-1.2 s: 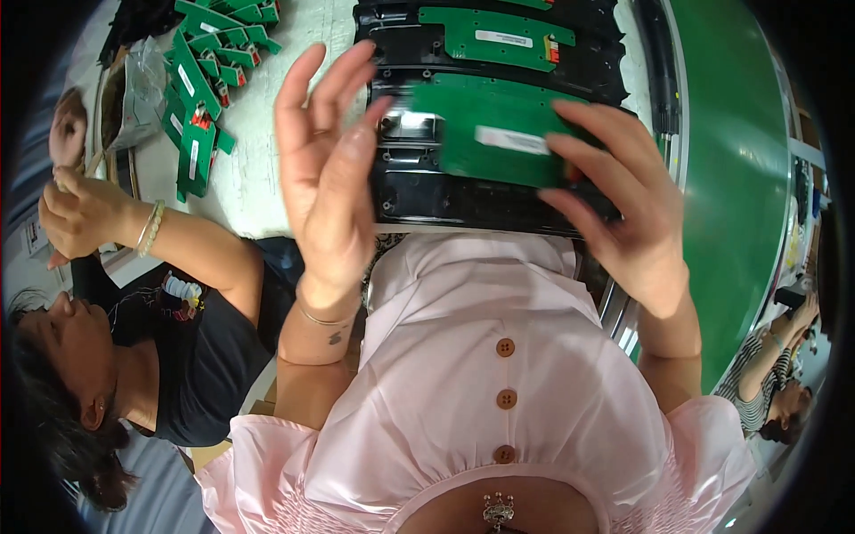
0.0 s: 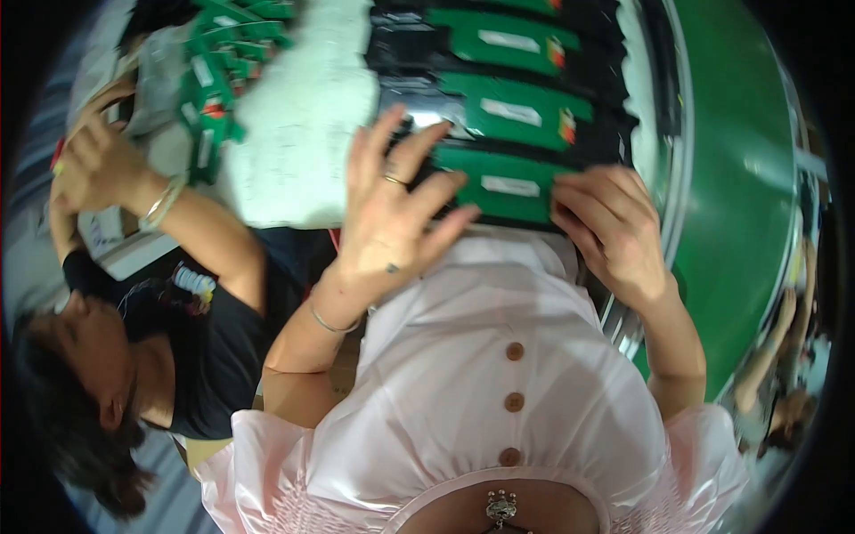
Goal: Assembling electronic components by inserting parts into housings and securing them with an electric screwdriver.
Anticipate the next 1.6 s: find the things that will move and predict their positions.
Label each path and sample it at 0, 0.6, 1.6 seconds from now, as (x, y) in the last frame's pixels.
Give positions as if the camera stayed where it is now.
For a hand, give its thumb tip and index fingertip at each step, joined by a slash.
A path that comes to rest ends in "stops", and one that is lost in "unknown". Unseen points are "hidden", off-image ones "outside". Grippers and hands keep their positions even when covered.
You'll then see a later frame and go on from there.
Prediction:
green circuit board with white label: (505, 186) (525, 194) (525, 194)
black handheld device: (667, 83) (662, 38) (758, 99)
left hand: (458, 211)/(455, 183) (186, 16)/(182, 18) (172, 69)/(167, 68)
right hand: (570, 219)/(571, 194) (654, 50)/(680, 31) unknown

